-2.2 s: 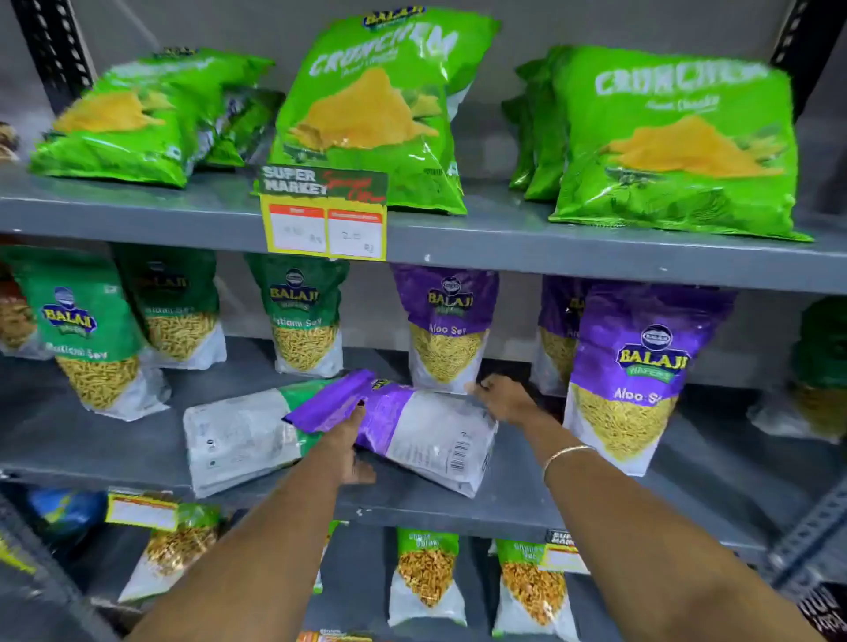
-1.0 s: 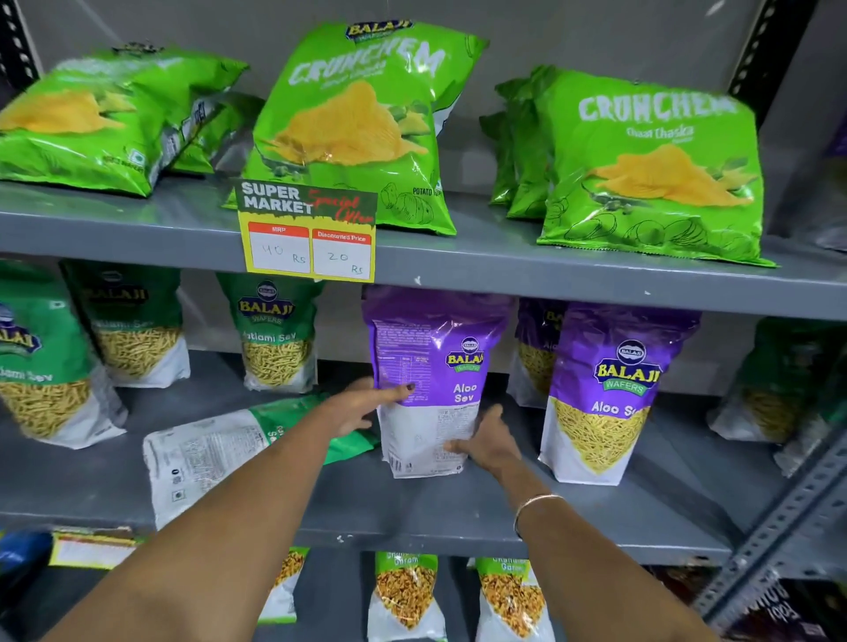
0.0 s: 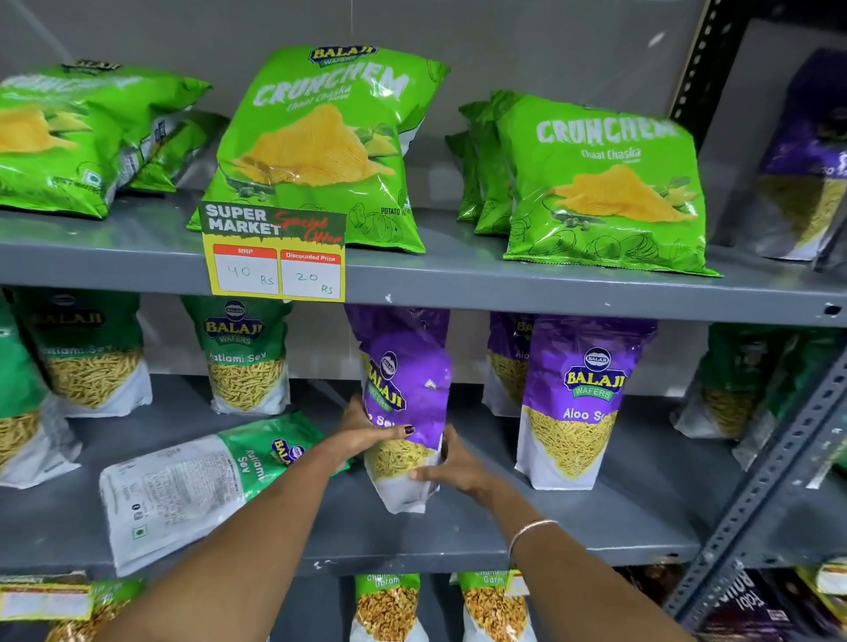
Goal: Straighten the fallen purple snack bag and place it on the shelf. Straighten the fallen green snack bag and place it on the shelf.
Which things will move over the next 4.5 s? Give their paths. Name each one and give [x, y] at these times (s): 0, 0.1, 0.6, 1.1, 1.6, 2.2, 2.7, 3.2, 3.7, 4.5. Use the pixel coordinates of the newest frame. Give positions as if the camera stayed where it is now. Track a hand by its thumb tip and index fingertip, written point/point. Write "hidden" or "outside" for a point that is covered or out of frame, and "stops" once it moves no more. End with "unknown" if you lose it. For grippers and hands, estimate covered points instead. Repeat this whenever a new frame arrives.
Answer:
purple Aloo Sev bag: [404, 417] [409, 417] [410, 405] [415, 400] stops
green Ratlami Sev bag: [212, 483] [212, 483] [212, 483] [212, 483] [167, 486] [161, 402] [181, 389] [176, 409] [193, 409] [216, 394]
left hand: [412, 435]/[372, 399] [407, 438]/[372, 403] [407, 433]/[363, 418] [335, 442]/[294, 414] [184, 450]/[182, 456] [181, 456]/[190, 431] [206, 453]/[183, 418] [196, 443]/[188, 449] [209, 442]/[193, 400] [185, 449]/[161, 431]
right hand: [408, 479]/[425, 442] [422, 474]/[427, 438] [428, 456]/[430, 420] [426, 485]/[452, 485] [264, 468]/[267, 492] [259, 372]/[277, 361] [249, 438]/[271, 425] [168, 489]/[218, 443] [206, 474]/[244, 438] [244, 466]/[253, 453]

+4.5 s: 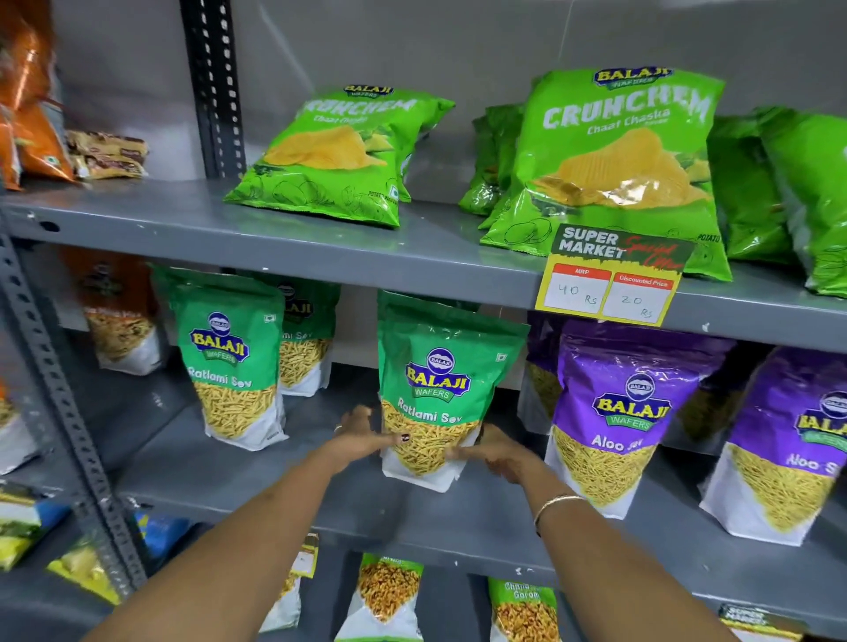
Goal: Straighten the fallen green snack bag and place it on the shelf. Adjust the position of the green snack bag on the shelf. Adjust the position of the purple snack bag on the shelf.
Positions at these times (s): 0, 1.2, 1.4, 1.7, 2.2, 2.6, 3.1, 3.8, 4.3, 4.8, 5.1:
green Ratlami Sev bag: [437, 393] [430, 391] [430, 391] [430, 391] [430, 391] [428, 394] [435, 391] [421, 425] [418, 431] stops
green Ratlami Sev bag: [229, 360] [222, 382] [202, 398] [193, 402] [180, 401] stops
left hand: [395, 439]/[362, 417] [188, 444]/[184, 416] [171, 462]/[164, 431] [165, 466]/[162, 435] [150, 509]/[136, 509] [335, 465]/[329, 450] [401, 452]/[391, 428] [393, 488]/[369, 467] [392, 492]/[372, 468] [376, 519]/[352, 483] [455, 557]/[422, 560]
right hand: [447, 463]/[448, 451] [227, 443]/[275, 422] [212, 459]/[266, 435] [210, 465]/[262, 439] [249, 464]/[310, 443] [403, 452]/[471, 447] [432, 464]/[438, 425] [418, 506]/[441, 457] [411, 507]/[441, 462] [439, 504]/[475, 466] [557, 510]/[602, 498]

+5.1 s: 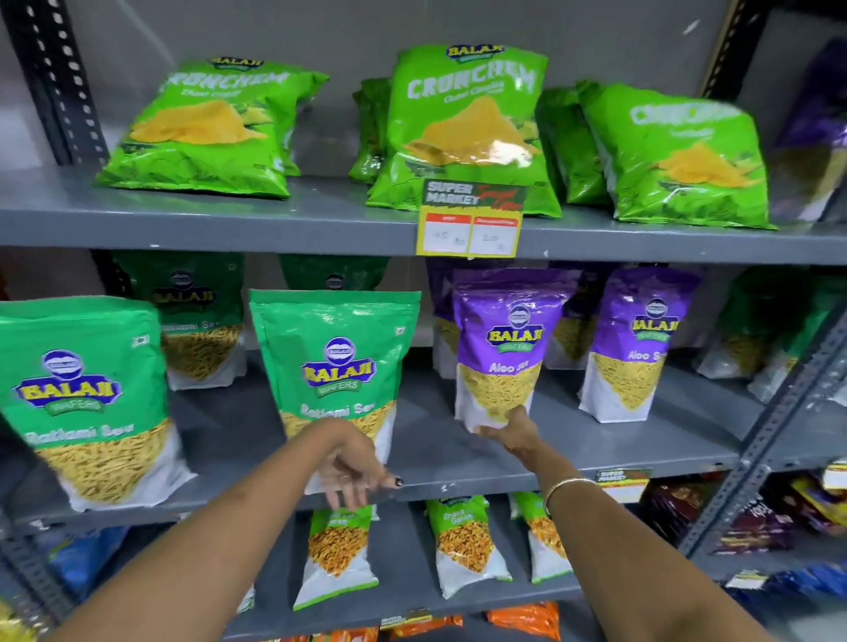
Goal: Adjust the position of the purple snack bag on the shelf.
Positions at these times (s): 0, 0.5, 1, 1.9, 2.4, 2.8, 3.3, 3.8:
purple Aloo Sev bag: [506, 351] [503, 354] [518, 374] [523, 380] stops
purple Aloo Sev bag: [635, 344] [635, 344] [635, 344] [635, 344] [635, 342] [659, 355] [688, 374] [686, 374]
left hand: [389, 482]/[362, 496] [507, 412]/[468, 399] [514, 441]/[480, 422] [569, 469]/[563, 484] [637, 389]/[596, 375] [645, 402]/[635, 388] [664, 419]/[642, 405] [662, 417]/[627, 405]
right hand: [471, 430]/[506, 415] [513, 411]/[516, 386] [530, 438]/[531, 407] [608, 425]/[625, 402] [660, 390]/[664, 368] [662, 404]/[675, 385] [694, 424]/[702, 404] [697, 423]/[705, 404]

